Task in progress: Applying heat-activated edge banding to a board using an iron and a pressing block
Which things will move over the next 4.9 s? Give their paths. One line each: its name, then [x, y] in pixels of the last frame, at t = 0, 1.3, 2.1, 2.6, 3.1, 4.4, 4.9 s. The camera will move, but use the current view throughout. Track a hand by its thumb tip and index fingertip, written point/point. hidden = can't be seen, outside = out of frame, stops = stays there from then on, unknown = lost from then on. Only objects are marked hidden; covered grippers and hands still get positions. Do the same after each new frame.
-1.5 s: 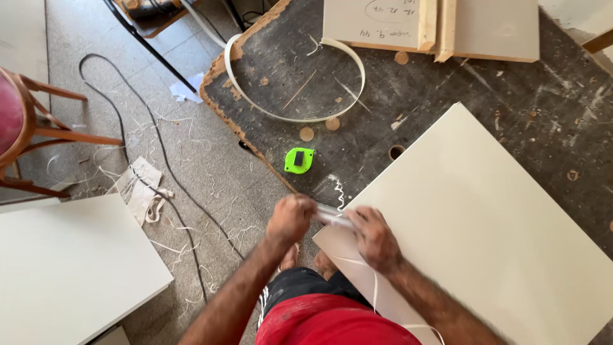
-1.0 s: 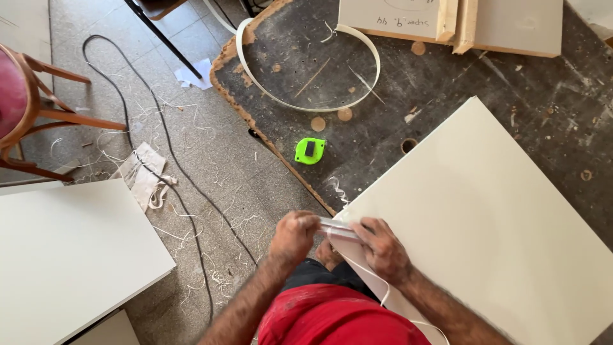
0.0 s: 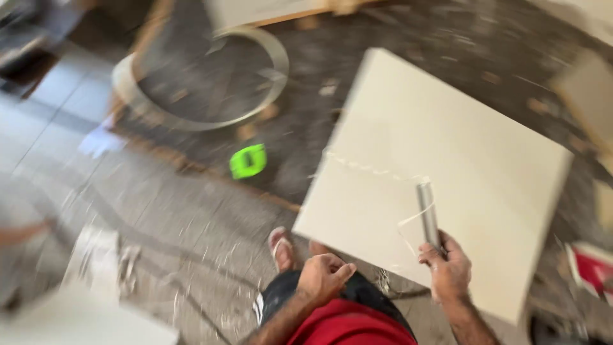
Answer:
silver metal pressing block: [428, 220] [434, 182] stops
red and white clothes iron: [592, 270] outside [502, 334] [500, 331] [491, 328] [498, 332] [466, 317]
long curly white edge-banding shaving: [397, 176] [413, 110] stops
right hand: [424, 246]/[435, 230] outside [480, 338]/[487, 343] [470, 330]/[477, 336] [461, 327]/[468, 333] [496, 338]/[478, 342] [464, 322]/[443, 327]

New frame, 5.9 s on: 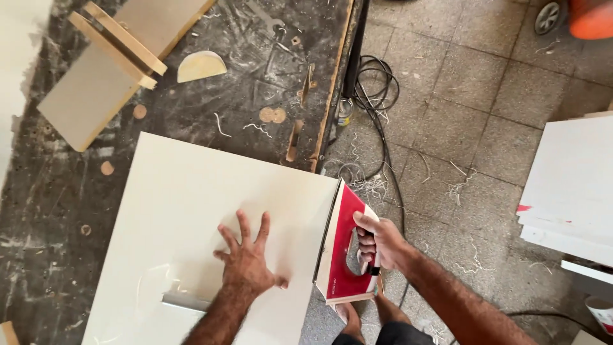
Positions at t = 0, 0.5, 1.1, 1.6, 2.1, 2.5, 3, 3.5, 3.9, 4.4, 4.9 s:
silver metal pressing block: [194, 305] [194, 305] [194, 305] [194, 305] [194, 305] [194, 305] [194, 305] [337, 241] [351, 176] [350, 174] [331, 241]
red and white clothes iron: [349, 245] [351, 233] [351, 233] [353, 232] [352, 235] [343, 282] [396, 277] [416, 290] [427, 293] [439, 288] [418, 292]
left hand: [290, 285]/[265, 212] [290, 283]/[266, 211] [291, 283]/[266, 210] [292, 284]/[267, 210] [288, 284]/[262, 212] [287, 282]/[264, 209] [209, 324]/[205, 276] [321, 244]/[316, 237] [330, 187]/[325, 191] [330, 177]/[326, 183] [314, 247]/[304, 235]
right hand: [355, 214]/[369, 233] [357, 200]/[372, 220] [359, 200]/[373, 219] [359, 199]/[374, 219] [353, 205]/[370, 223] [344, 246]/[358, 265] [401, 255]/[407, 278] [421, 271]/[416, 299] [433, 276]/[426, 297] [445, 275]/[440, 295] [421, 280]/[416, 298]

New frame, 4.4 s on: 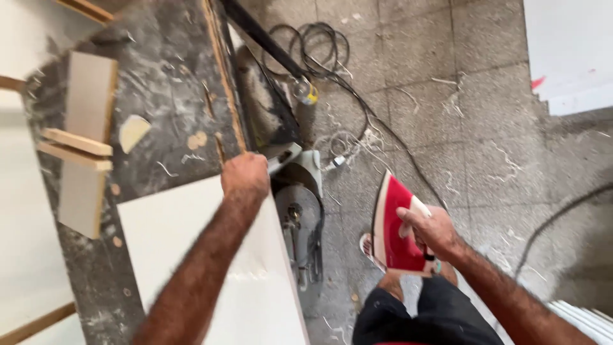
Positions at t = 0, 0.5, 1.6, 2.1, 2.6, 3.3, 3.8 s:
silver metal pressing block: [265, 167] [280, 229] [241, 299] stops
red and white clothes iron: [400, 228] [386, 240] [329, 278] [329, 295] [336, 322] outside [331, 328]
left hand: [259, 176]/[263, 181] [277, 241]/[269, 234] [247, 298]/[232, 295] [246, 300]/[232, 295] [247, 300]/[231, 297] [246, 299]/[231, 296] [240, 304]/[229, 291]
right hand: [401, 213]/[407, 234] [384, 228]/[389, 246] [323, 244]/[341, 259] [324, 261]/[342, 277] [331, 287]/[349, 304] [338, 344]/outside [331, 306]/[353, 317]

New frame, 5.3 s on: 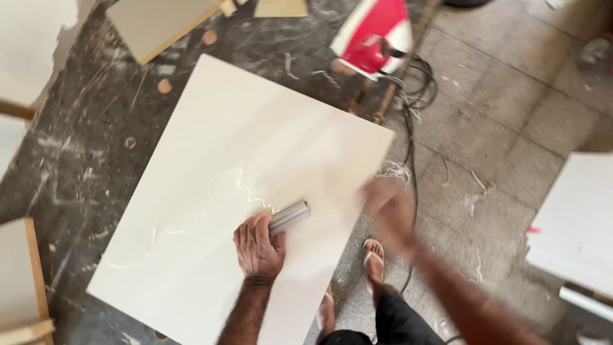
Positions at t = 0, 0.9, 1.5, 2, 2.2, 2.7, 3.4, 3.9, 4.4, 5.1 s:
silver metal pressing block: [284, 219] [334, 268] [354, 232] [366, 219] [391, 162] [356, 234] [314, 329] [314, 330] [316, 334] outside
left hand: [282, 231]/[270, 217] [307, 249]/[287, 215] [311, 247]/[288, 212] [311, 246]/[289, 212] [311, 247]/[289, 213] [311, 253]/[288, 219] [306, 247]/[287, 219] stops
right hand: [377, 182]/[377, 190] [333, 270]/[342, 258] [358, 223]/[355, 221] [367, 203]/[362, 198] [389, 153]/[387, 154] [357, 224]/[359, 225] [309, 322]/[316, 301] [311, 329]/[315, 304] [307, 334]/[308, 316] outside

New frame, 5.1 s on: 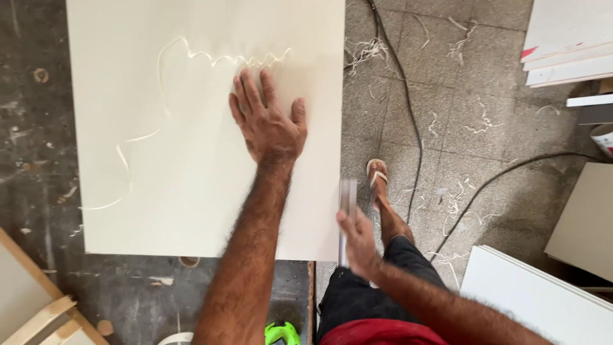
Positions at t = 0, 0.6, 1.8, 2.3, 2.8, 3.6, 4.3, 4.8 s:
silver metal pressing block: [347, 220] [348, 166] outside outside outside outside outside outside
left hand: [300, 103]/[262, 73] [300, 100]/[263, 71] [332, 170]/[324, 165] unknown
right hand: [337, 211]/[329, 217] [338, 155]/[335, 159] outside outside outside outside outside outside

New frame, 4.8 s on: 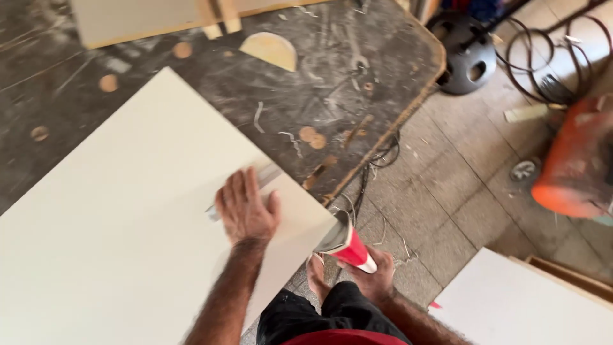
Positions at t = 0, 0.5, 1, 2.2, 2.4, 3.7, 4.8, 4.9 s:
red and white clothes iron: [349, 244] [346, 245] [348, 245] [376, 118] [375, 116] [373, 122] stops
left hand: [275, 192]/[250, 168] [278, 189]/[255, 167] [278, 190]/[255, 168] [274, 192]/[251, 173] [273, 193]/[251, 173] [331, 253]/[316, 216] [331, 236]/[314, 210] [331, 235]/[314, 209]
right hand: [338, 263]/[357, 265] [342, 255]/[359, 259] [340, 257]/[357, 253] [359, 128]/[381, 120] [357, 125]/[384, 117] [323, 253]/[326, 212] [331, 218]/[326, 210] [331, 220]/[327, 209]

